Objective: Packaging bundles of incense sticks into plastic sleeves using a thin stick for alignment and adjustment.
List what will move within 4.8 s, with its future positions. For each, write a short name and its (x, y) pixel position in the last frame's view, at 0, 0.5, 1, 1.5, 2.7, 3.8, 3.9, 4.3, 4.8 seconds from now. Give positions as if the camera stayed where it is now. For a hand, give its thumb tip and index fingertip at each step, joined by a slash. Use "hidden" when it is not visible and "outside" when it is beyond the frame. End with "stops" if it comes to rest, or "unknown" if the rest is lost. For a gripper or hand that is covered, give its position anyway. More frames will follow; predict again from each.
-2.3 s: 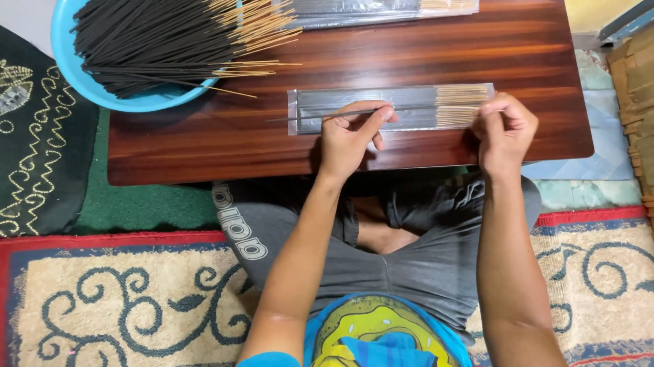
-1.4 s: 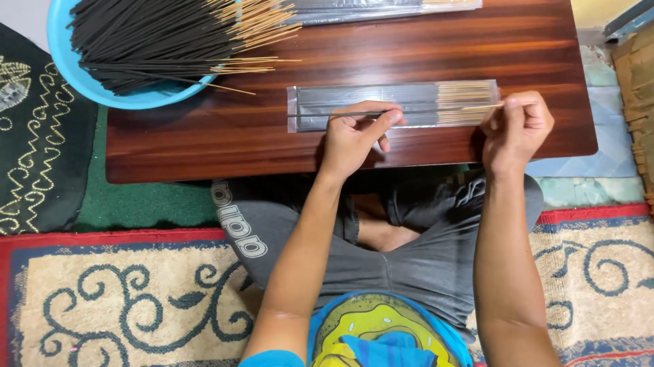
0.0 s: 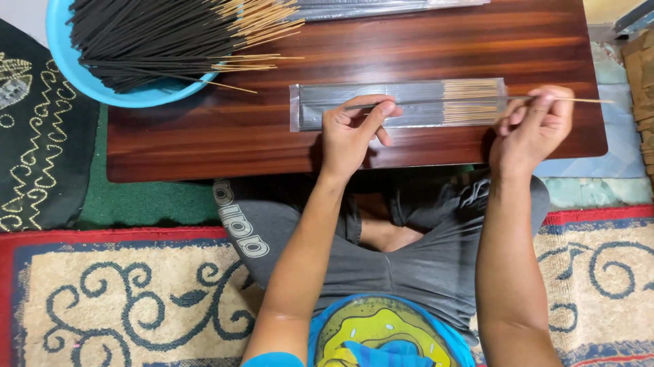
black incense stick with bamboo end: (477, 99) (488, 99) (403, 104) (369, 113) (385, 121) (576, 135) (577, 142) (564, 144) (548, 127)
left hand: (389, 108)/(390, 100) (386, 109)/(389, 100) (388, 108)/(389, 100) (403, 117)/(404, 108) (409, 118)/(408, 110) (469, 108)/(473, 102) (480, 105)/(487, 93) (486, 98)/(483, 95) (486, 92)/(489, 87)
right hand: (548, 89)/(535, 95) (569, 95)/(553, 100) (536, 97)/(531, 107) (490, 102)/(491, 111) (494, 116)/(494, 124) outside/(651, 154) (651, 173)/(648, 159) (638, 173)/(636, 160) (624, 142)/(619, 129)

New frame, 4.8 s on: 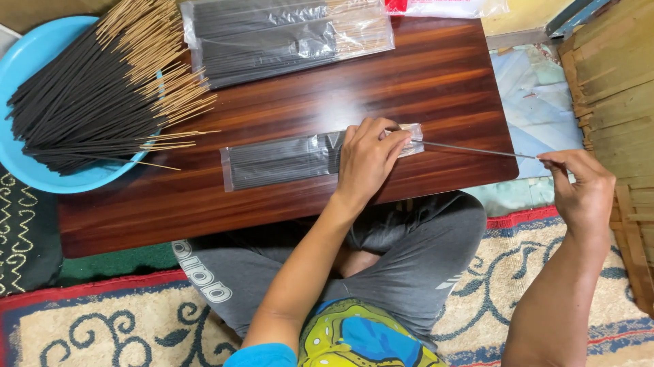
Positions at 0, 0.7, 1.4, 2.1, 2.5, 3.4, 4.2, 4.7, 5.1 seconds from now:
black incense stick with bamboo end: (482, 152) (494, 146) (493, 151) (375, 149) (342, 155) (351, 154) hidden hidden hidden
left hand: (405, 139)/(407, 134) (407, 141)/(409, 135) (409, 141)/(411, 136) (336, 195)/(308, 147) (333, 195)/(304, 147) (333, 194)/(306, 149) (334, 196)/(309, 152) (287, 179)/(265, 138) (286, 171)/(263, 135)
right hand: (551, 165)/(544, 154) (558, 165)/(553, 155) (560, 163)/(557, 154) (455, 139)/(450, 133) (424, 149)/(423, 139) (440, 150)/(438, 142) (426, 152)/(435, 127) (255, 208)/(256, 150) (379, 162)/(401, 122)

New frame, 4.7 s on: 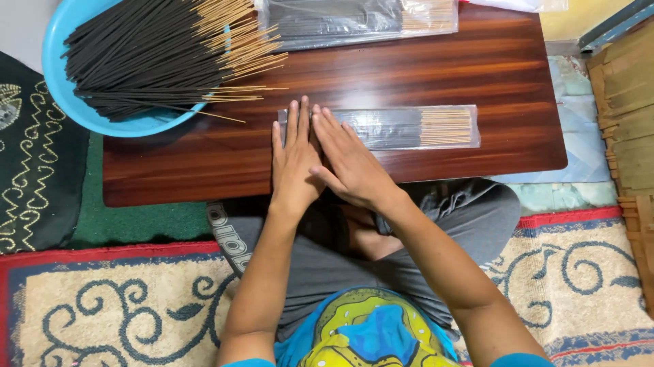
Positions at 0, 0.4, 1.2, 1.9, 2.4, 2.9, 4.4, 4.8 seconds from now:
left hand: (335, 152)/(318, 111) (336, 144)/(317, 108) (378, 155)/(347, 111) (341, 159)/(321, 113) (354, 151)/(317, 110) (406, 164)/(375, 116) (435, 156)/(402, 106) (367, 149)/(331, 109)
right hand: (309, 172)/(314, 118) (425, 142)/(448, 107) (438, 141)/(464, 106) (315, 160)/(323, 112) (418, 138)/(443, 100) stops

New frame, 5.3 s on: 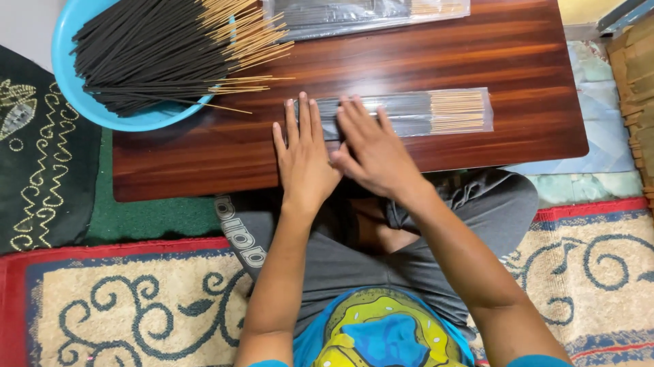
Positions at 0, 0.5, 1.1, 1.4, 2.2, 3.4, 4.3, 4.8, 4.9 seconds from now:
black incense stick with bamboo end: hidden hidden hidden hidden hidden hidden hidden (149, 17) (198, 70)
left hand: (346, 149)/(312, 104) (346, 145)/(308, 103) (439, 152)/(406, 98) (358, 150)/(315, 102) (350, 151)/(311, 104) (155, 43)/(156, 39) (168, 50)/(162, 48) (213, 91)/(192, 70) (247, 107)/(204, 67)
right hand: (330, 155)/(338, 109) (436, 127)/(451, 88) (435, 128)/(451, 87) (438, 131)/(454, 89) (433, 126)/(450, 85) (227, 31)/(211, 23) (218, 29)/(208, 24) (281, 11)/(277, 14) (309, 55)/(308, 56)

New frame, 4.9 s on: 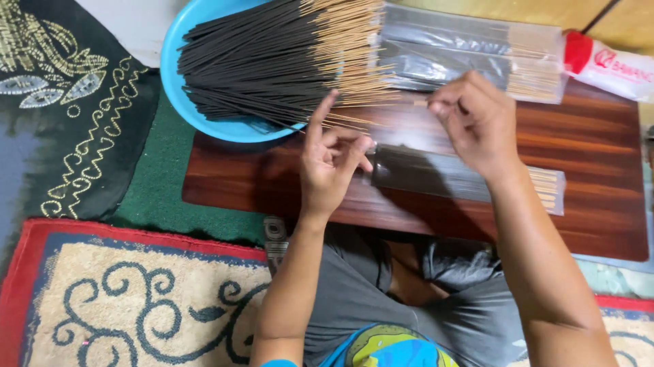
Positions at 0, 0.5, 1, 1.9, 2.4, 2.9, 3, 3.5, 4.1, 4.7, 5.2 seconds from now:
black incense stick with bamboo end: (317, 93) (430, 161) (442, 163) (432, 169) (450, 168) (462, 164) (441, 164) (444, 169) (450, 164) (474, 164) (448, 164)
left hand: (366, 140)/(335, 95) (473, 173)/(472, 165) (469, 170)/(471, 162) (484, 183)/(486, 176) (481, 177)/(484, 171) (475, 170)/(475, 163) (481, 177)/(481, 170) (484, 181)/(484, 173) (484, 172)/(484, 167) (478, 171)/(477, 164) (479, 173)/(477, 167)
right hand: (430, 102)/(429, 104) (539, 174)/(537, 180) (540, 180)/(538, 188) (527, 182)/(525, 189) (551, 182)/(541, 190) (567, 180)/(556, 187) (540, 182)/(540, 183) (531, 180)/(529, 183) (541, 179)/(539, 182) (565, 176)/(561, 181) (537, 178)/(538, 182)

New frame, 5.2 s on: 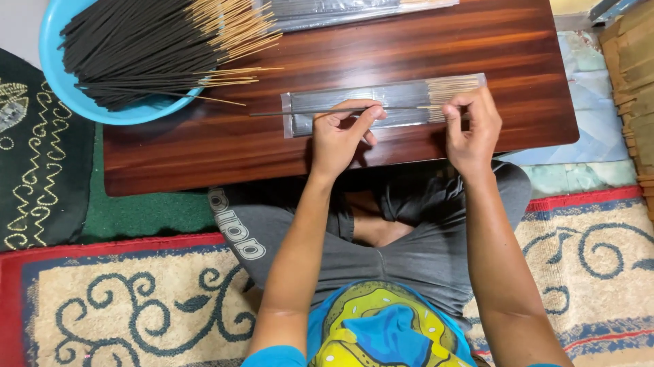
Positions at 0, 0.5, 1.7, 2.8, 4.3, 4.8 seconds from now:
black incense stick with bamboo end: (355, 109) (372, 105) (370, 105) (357, 109) (356, 115) (357, 115)
left hand: (381, 110)/(379, 105) (377, 108)/(377, 103) (367, 110)/(366, 104) (377, 109)/(376, 104) (382, 115)/(382, 110) (383, 115)/(382, 110)
right hand: (442, 102)/(447, 106) (458, 99)/(453, 103) (463, 95)/(458, 102) (444, 104)/(443, 109) (444, 110)/(443, 114) (446, 109)/(444, 113)

